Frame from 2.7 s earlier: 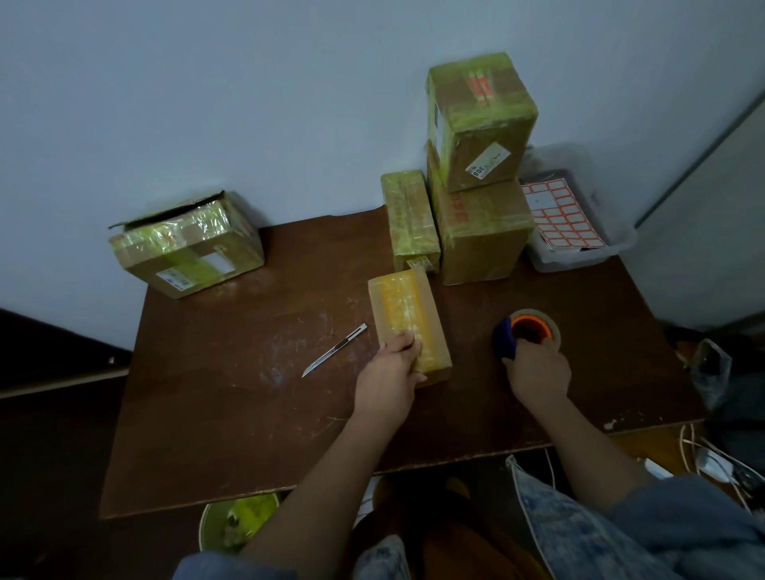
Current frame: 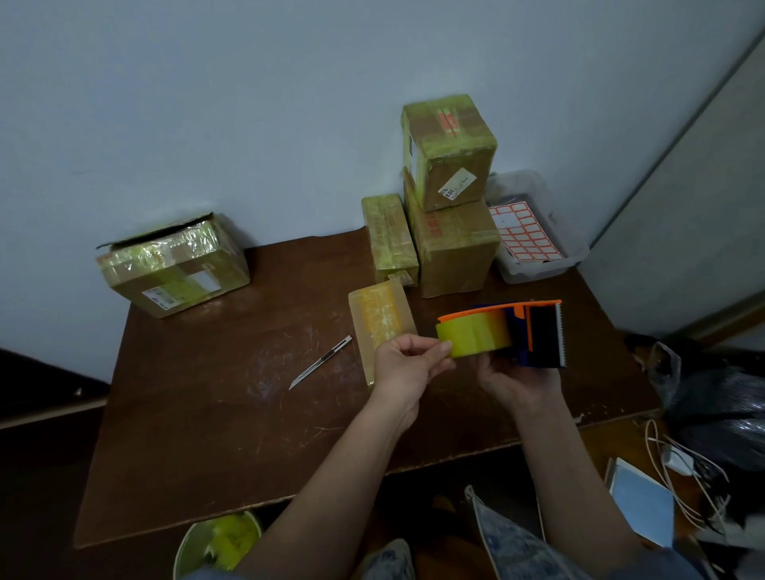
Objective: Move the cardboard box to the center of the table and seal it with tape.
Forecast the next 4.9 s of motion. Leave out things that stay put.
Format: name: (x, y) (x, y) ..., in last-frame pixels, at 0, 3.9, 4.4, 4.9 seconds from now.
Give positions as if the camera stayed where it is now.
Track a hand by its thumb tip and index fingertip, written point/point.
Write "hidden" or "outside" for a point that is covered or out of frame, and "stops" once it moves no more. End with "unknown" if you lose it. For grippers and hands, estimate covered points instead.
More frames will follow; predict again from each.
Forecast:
orange and blue tape dispenser: (514, 332) hidden (476, 318) (476, 293)
roll of yellow packing tape: (470, 334) (439, 293) (445, 303) (477, 335)
left hand: (450, 348)/(443, 347) (430, 325)/(427, 335) (455, 337)/(444, 257) (478, 330)/(476, 317)

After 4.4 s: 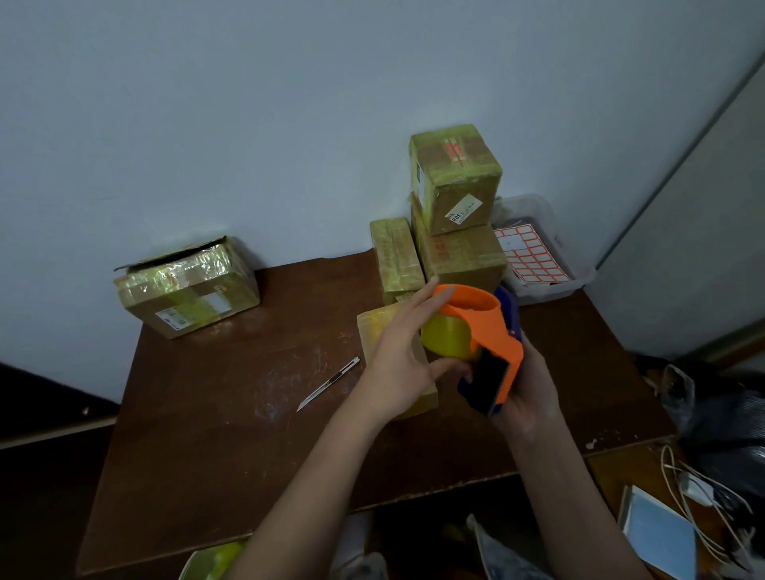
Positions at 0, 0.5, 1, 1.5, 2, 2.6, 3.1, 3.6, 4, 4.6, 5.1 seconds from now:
orange and blue tape dispenser: (485, 343) (486, 318) (516, 381) (510, 382) (492, 380) (489, 398) stops
roll of yellow packing tape: (454, 328) (486, 359) (520, 412) (523, 412) (514, 402) (528, 384) (491, 351) (488, 343) (489, 340) (494, 347) (491, 351)
left hand: (464, 362)/(453, 282) (487, 354)/(485, 341) (504, 403)/(507, 415) (493, 394)/(498, 412) (478, 380)/(490, 402) (481, 360)/(497, 371) (484, 325)/(498, 334) (482, 348)/(495, 340) (482, 356)/(494, 333) (484, 365)/(492, 331) (476, 354)/(482, 337)

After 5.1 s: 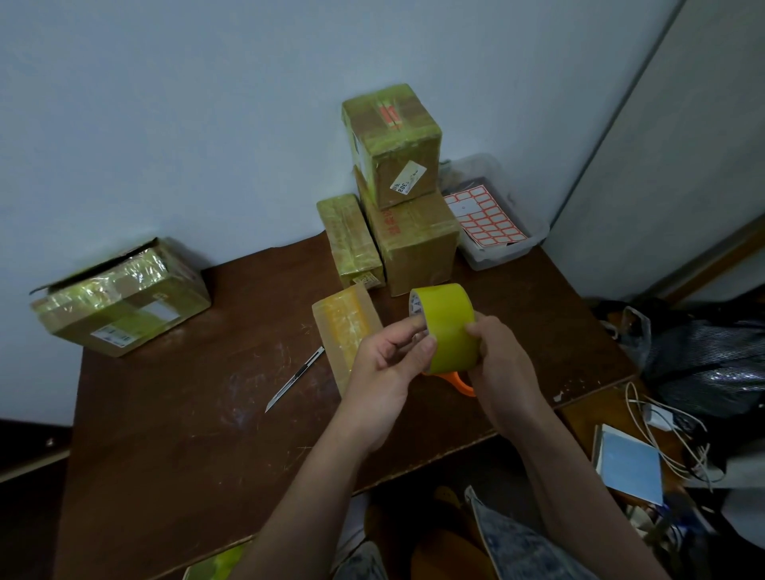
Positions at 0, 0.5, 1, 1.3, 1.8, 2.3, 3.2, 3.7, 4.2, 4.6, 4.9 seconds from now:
roll of yellow packing tape: (443, 328) (431, 336) (420, 329) (419, 327) (421, 326) (416, 328) (417, 334) (417, 335) (433, 341) (438, 353) (442, 356)
left hand: (427, 334)/(434, 314) (423, 330)/(441, 325) (403, 313)/(425, 303) (413, 327)/(427, 303) (390, 306)/(425, 293) (388, 303)/(423, 294) (391, 308)/(431, 305) (389, 313)/(419, 309) (414, 348)/(417, 337) (405, 344)/(417, 345) (412, 348)/(426, 352)
right hand: (454, 320)/(438, 313) (441, 338)/(419, 334) (437, 318)/(399, 333) (433, 329)/(399, 326) (422, 340)/(409, 320) (406, 352)/(403, 315) (406, 342)/(403, 320) (396, 352)/(401, 323) (434, 357)/(416, 328) (440, 365)/(420, 338) (447, 368)/(428, 335)

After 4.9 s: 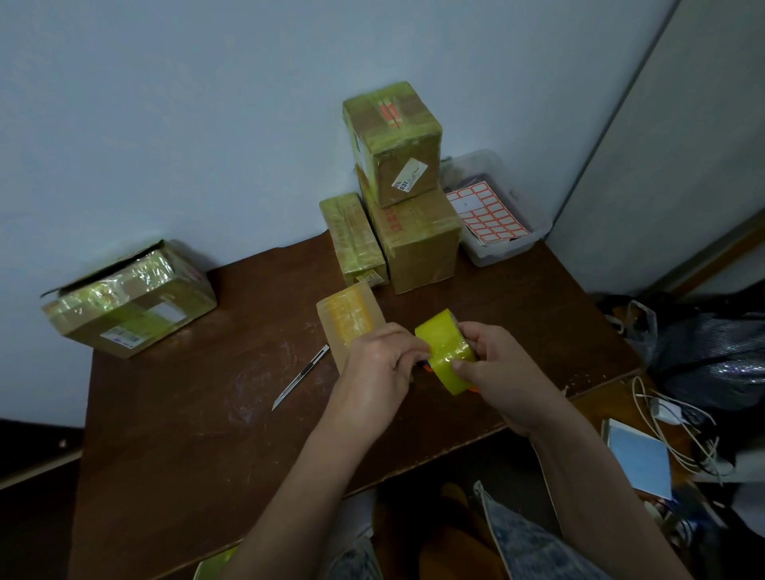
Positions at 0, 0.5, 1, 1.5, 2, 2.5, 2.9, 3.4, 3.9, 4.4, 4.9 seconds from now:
roll of yellow packing tape: (446, 350) (445, 352) (441, 340) (442, 339) (445, 336) (442, 329) (444, 327) (446, 329) (446, 327) (451, 327) (446, 323)
left hand: (416, 343)/(429, 347) (413, 340)/(424, 341) (421, 339)/(418, 331) (422, 335)/(425, 328) (425, 339)/(427, 335) (426, 334)/(426, 328) (430, 337)/(418, 326) (439, 341)/(427, 330) (433, 334)/(424, 323) (443, 342)/(433, 330) (433, 331)/(424, 320)
right hand: (450, 363)/(432, 330) (447, 359)/(428, 338) (442, 339)/(418, 340) (453, 323)/(420, 332) (459, 322)/(431, 338) (448, 309)/(423, 323) (458, 322)/(428, 323) (460, 349)/(437, 326) (448, 329)/(431, 322) (466, 339)/(441, 334) (449, 324)/(434, 312)

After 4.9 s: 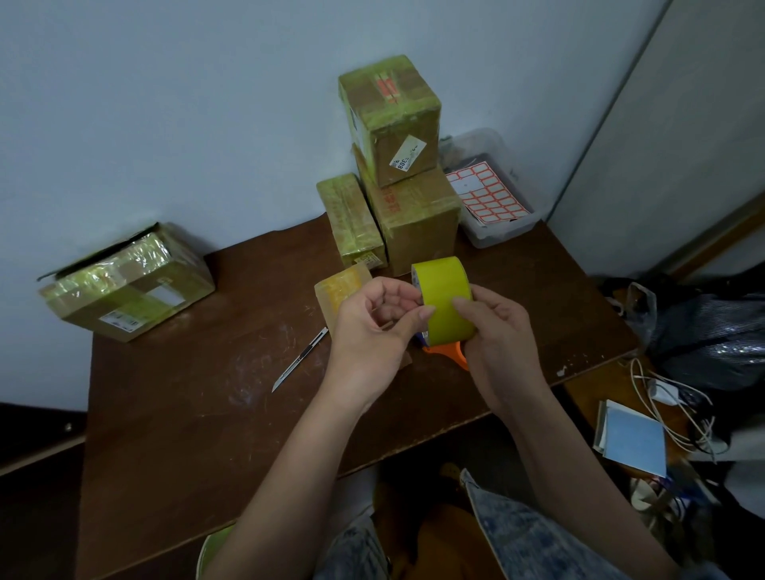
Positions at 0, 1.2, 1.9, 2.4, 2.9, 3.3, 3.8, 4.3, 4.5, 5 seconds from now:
roll of yellow packing tape: (443, 300) (442, 318) (455, 288) (426, 302) (426, 304) (415, 307) (422, 311) (417, 306) (413, 306) (420, 295)
left hand: (430, 308)/(421, 297) (452, 323)/(454, 266) (407, 281)/(410, 275) (383, 273)/(413, 248) (381, 276)/(412, 247) (375, 275)/(401, 253) (377, 284)/(405, 249) (370, 277)/(401, 250) (370, 279)/(399, 254) (375, 269)/(406, 237)
right hand: (446, 301)/(432, 290) (450, 324)/(429, 324) (467, 281)/(446, 288) (449, 298)/(407, 280) (438, 331)/(404, 301) (426, 305)/(394, 300) (444, 320)/(409, 317) (426, 329)/(394, 311) (415, 306)/(392, 300) (434, 310)/(404, 292)

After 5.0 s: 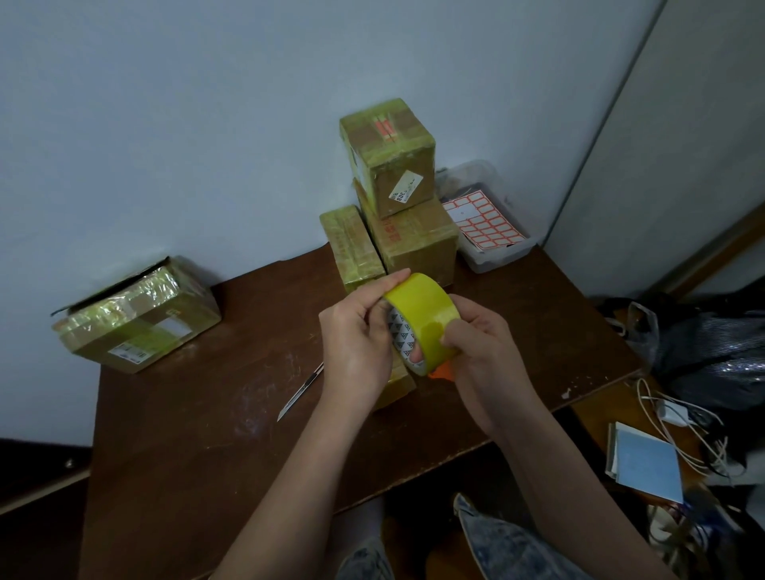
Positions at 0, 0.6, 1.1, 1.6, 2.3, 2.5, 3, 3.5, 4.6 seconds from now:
roll of yellow packing tape: (421, 323) (434, 316) (434, 314) (426, 312) (428, 319) (442, 330) (418, 320) (406, 320) (400, 330)
left hand: (377, 298)/(406, 268) (390, 287)/(422, 266) (389, 287)/(420, 264) (385, 288)/(409, 269) (392, 304)/(414, 251) (407, 309)/(432, 276) (380, 296)/(397, 272) (386, 327)/(406, 306) (377, 309)/(393, 285)
right hand: (435, 337)/(406, 320) (429, 321)/(416, 301) (427, 316)/(419, 300) (421, 324)/(407, 300) (435, 303)/(420, 315) (440, 303)/(434, 327) (432, 327)/(399, 310) (424, 338)/(395, 310) (414, 338)/(388, 307)

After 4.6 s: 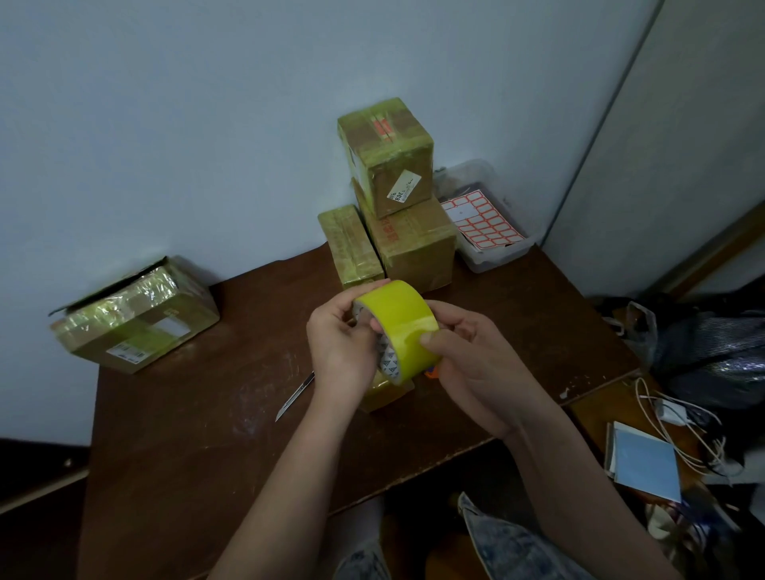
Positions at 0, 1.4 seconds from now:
left hand: (374, 309)/(390, 286) (384, 328)/(382, 280)
right hand: (410, 338)/(384, 308) (405, 344)/(380, 328)

